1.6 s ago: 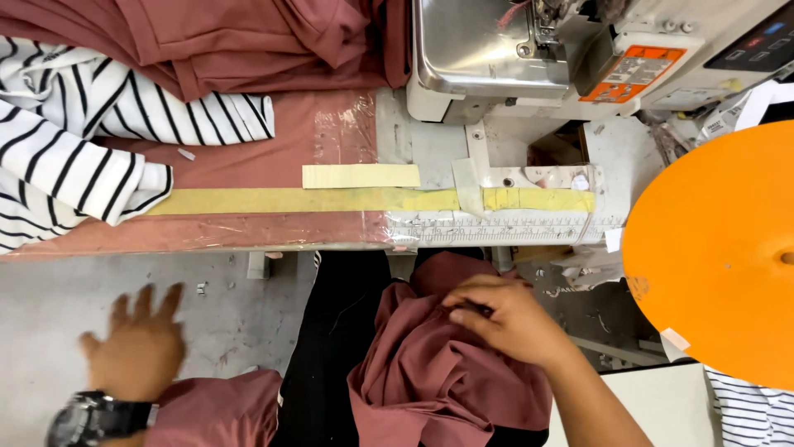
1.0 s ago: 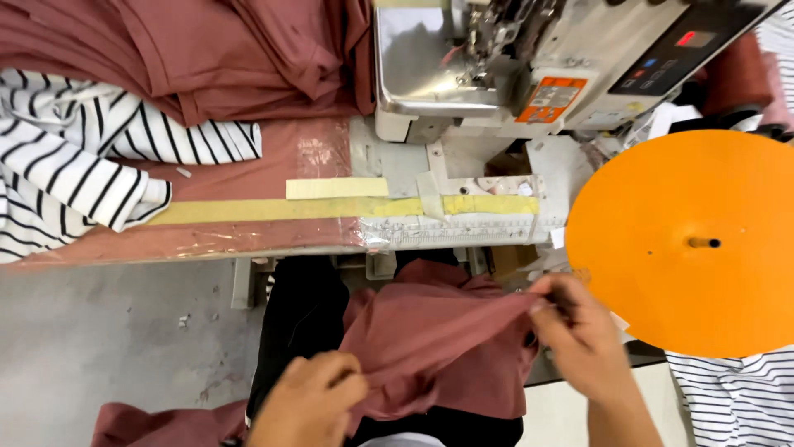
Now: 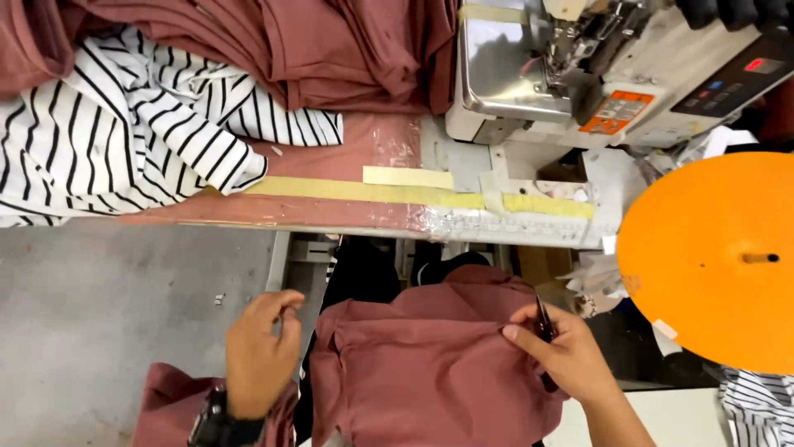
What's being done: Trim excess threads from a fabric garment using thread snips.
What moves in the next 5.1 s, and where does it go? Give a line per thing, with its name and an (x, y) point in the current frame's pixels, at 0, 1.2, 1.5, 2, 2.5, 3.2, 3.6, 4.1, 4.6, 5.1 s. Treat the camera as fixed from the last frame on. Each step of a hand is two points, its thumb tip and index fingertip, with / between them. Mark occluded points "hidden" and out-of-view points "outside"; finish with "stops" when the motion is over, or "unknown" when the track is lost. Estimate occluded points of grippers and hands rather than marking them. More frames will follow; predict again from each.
maroon fabric garment: (428, 366) (453, 349) (454, 350) (448, 350) (448, 347) (450, 346) (451, 346) (450, 346) (453, 347) (472, 349)
black thread snips: (545, 333) (549, 319) (550, 320) (547, 317) (548, 313) (547, 309) (545, 308) (548, 307) (548, 311) (560, 315)
left hand: (301, 319)/(310, 300) (378, 313)/(382, 309) (376, 311)/(384, 302) (373, 315)/(382, 306) (373, 316)/(382, 310) (373, 321)/(380, 315) (389, 330)/(386, 314) (378, 323)/(383, 313) (386, 310)/(381, 307) (427, 315)/(428, 318)
right hand: (511, 330)/(513, 322) (524, 318)/(524, 321) (523, 319)/(524, 323) (520, 318)/(521, 320) (519, 313)/(519, 315) (517, 311)/(517, 310) (515, 310)/(516, 310) (517, 309)/(518, 307) (518, 313)/(519, 313) (534, 316)/(533, 315)

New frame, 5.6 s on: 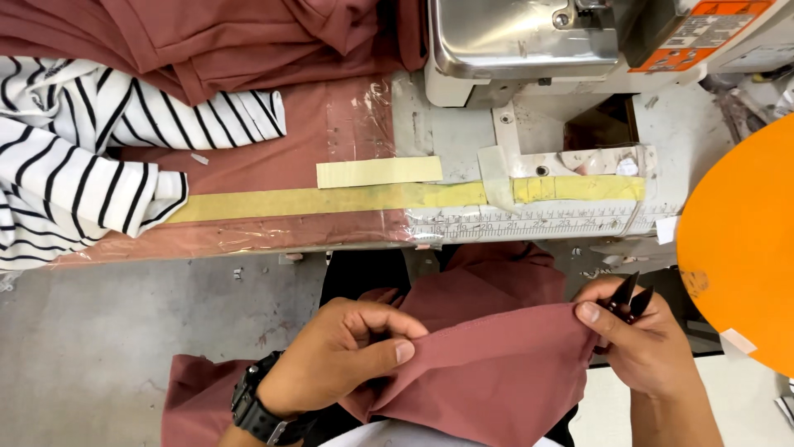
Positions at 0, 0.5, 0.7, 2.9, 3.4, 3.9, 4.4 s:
maroon fabric garment: (484, 358) (486, 355) (483, 355) hidden hidden (470, 354) (470, 366)
black thread snips: (624, 305) (623, 305) (614, 316) hidden hidden hidden (595, 309)
left hand: (405, 354)/(425, 346) (402, 361)/(420, 331) (408, 345)/(409, 331) unknown
right hand: (585, 311)/(581, 310) (583, 310)/(580, 304) (571, 330)/(573, 314) unknown

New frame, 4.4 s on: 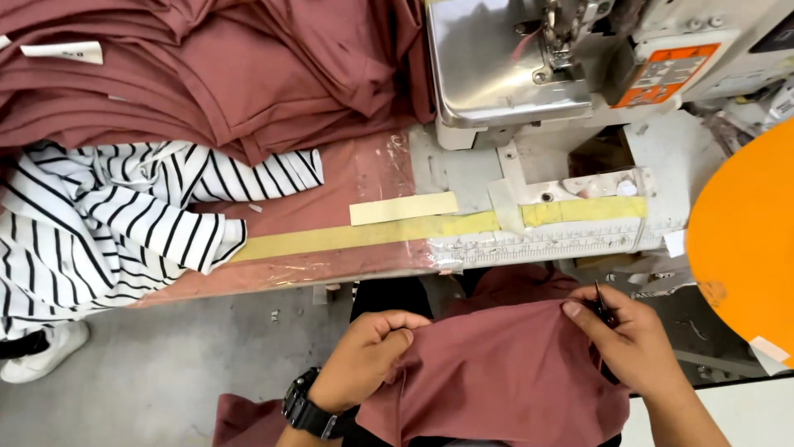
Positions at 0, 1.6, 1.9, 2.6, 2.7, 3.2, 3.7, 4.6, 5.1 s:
maroon fabric garment: (490, 366) (489, 346) (501, 340) (529, 328) (529, 347) (532, 357) (517, 358) stops
black thread snips: (604, 310) (551, 327) (567, 328) (612, 330) (617, 325) (611, 317) (579, 330) (547, 341) (545, 342)
right hand: (571, 311)/(567, 305) (527, 329)/(527, 329) unknown

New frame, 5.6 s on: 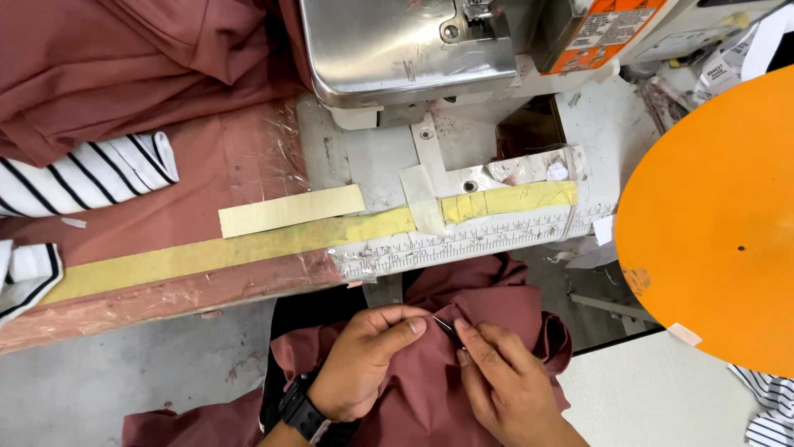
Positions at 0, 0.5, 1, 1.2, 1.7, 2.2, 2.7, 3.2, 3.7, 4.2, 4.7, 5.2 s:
black thread snips: (457, 339) (465, 348) (465, 347) (465, 346) (465, 345) (465, 347) (463, 346) (506, 360) (499, 330) (518, 355) (530, 363) (527, 313)
left hand: (419, 328)/(437, 321) (418, 329)/(438, 321) (418, 329)/(439, 319) (419, 329)/(438, 319) (420, 331)/(439, 321) (419, 330)/(438, 320) (420, 331)/(439, 323) (425, 337)/(443, 328) (382, 354)/(384, 356) (381, 357)/(368, 372) (389, 366)/(380, 382) (378, 355)/(382, 359)
right hand: (462, 358)/(459, 323) (464, 368)/(466, 324) (464, 369)/(466, 323) (465, 370)/(466, 324) (464, 366)/(465, 321) (465, 371)/(465, 324) (463, 369)/(465, 325) (469, 354)/(470, 308) (470, 334)/(469, 334) (489, 343)/(488, 327) (496, 348)/(503, 335) (495, 332)/(493, 335)

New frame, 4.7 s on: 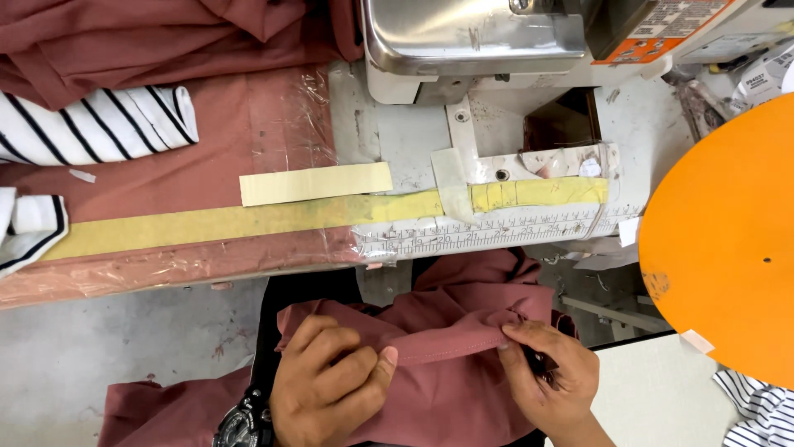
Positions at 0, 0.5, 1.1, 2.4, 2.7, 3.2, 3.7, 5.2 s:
maroon fabric garment: (444, 363) (438, 363) (427, 363) (418, 362) (423, 362) (432, 358) (412, 362) (409, 366)
black thread snips: (536, 361) (536, 311) (535, 313) (534, 314) (533, 316) (544, 321) (448, 346) (430, 344)
left hand: (400, 354)/(391, 369) (383, 342)/(387, 346) (338, 303)/(374, 331) (338, 339)/(355, 326) (362, 349)/(366, 319) (373, 341)/(377, 323) (376, 335)/(385, 325) (377, 333)/(391, 324)
right hand: (502, 344)/(510, 332) (501, 328)/(499, 331) (499, 325)/(495, 323) (496, 321)/(493, 314) (495, 324)/(494, 316) (513, 332)/(531, 294) (443, 368)/(457, 328) (427, 366)/(440, 327)

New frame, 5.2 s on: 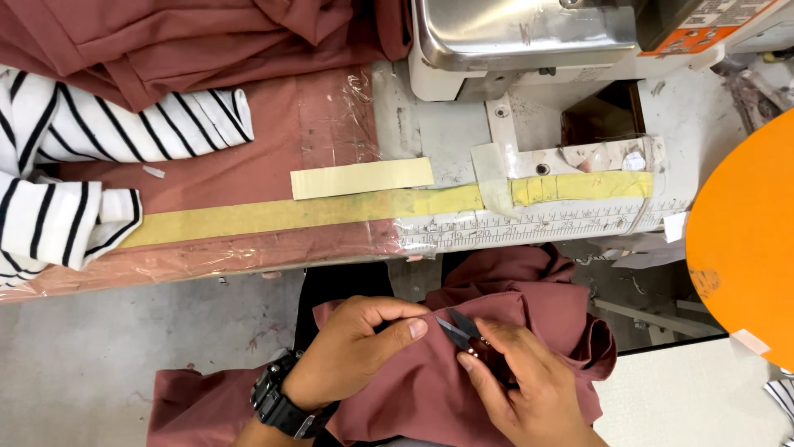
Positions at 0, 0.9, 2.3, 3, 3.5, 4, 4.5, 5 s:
maroon fabric garment: (449, 363) (447, 361) (456, 348) (453, 353) (495, 322) (488, 326) (506, 321) (516, 318)
black thread snips: (469, 341) (469, 342) (469, 342) (534, 315) (634, 377) (591, 358) (515, 351) (506, 355)
left hand: (417, 330)/(429, 321) (414, 328)/(428, 326) (418, 329)/(430, 321) (375, 334)/(379, 331) (399, 343)/(397, 341) (440, 321)/(447, 308) (463, 343)/(477, 335) (463, 350)/(468, 340)
right hand: (466, 363)/(479, 325) (462, 361)/(475, 330) (466, 359)/(475, 331) (497, 314)/(503, 320) (593, 369)/(597, 373) (566, 368)/(575, 309) (516, 381)/(524, 326) (506, 383)/(517, 332)

